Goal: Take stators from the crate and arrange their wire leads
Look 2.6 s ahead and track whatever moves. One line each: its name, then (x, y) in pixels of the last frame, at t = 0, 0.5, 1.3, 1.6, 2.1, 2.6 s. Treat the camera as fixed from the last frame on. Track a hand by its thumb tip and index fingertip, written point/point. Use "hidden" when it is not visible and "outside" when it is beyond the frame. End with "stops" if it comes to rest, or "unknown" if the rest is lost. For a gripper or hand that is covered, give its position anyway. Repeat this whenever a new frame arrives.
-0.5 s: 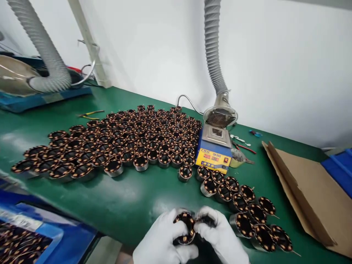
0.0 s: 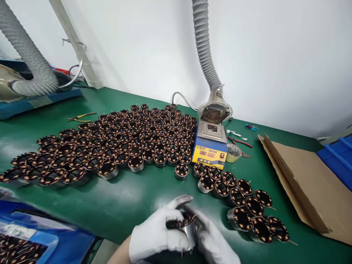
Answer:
copper-wound motor stator: (186, 230) (188, 224) (191, 222) (189, 224) (189, 220) (186, 221)
left hand: (191, 237)/(195, 223) (183, 206)/(190, 210) (183, 233)/(182, 201) (184, 203)/(183, 204) (172, 195)/(172, 190) (173, 193)/(173, 190)
right hand: (200, 230)/(190, 211) (194, 224)/(185, 210) (202, 210)/(183, 209) (199, 213)/(178, 220) (179, 231)/(187, 206) (174, 223)/(187, 215)

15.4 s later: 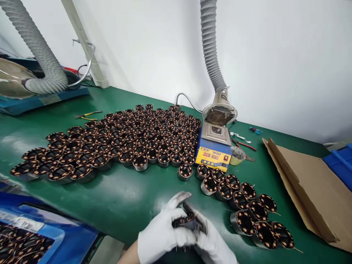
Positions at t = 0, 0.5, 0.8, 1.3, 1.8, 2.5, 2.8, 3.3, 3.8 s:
copper-wound motor stator: (185, 227) (188, 226) (189, 222) (188, 221) (194, 220) (193, 222) (186, 224) (188, 223) (188, 222)
left hand: (194, 235)/(195, 216) (187, 204)/(191, 212) (192, 218)/(197, 207) (191, 200)/(191, 194) (190, 242)/(191, 203) (175, 194)/(175, 189) (178, 192)/(182, 193) (181, 190)/(180, 189) (188, 203)/(185, 203)
right hand: (198, 233)/(185, 206) (196, 224)/(185, 208) (198, 216)/(184, 213) (196, 216)/(186, 214) (204, 209)/(185, 208) (184, 231)/(190, 209) (177, 231)/(185, 222) (177, 228)/(187, 217) (180, 228)/(188, 218)

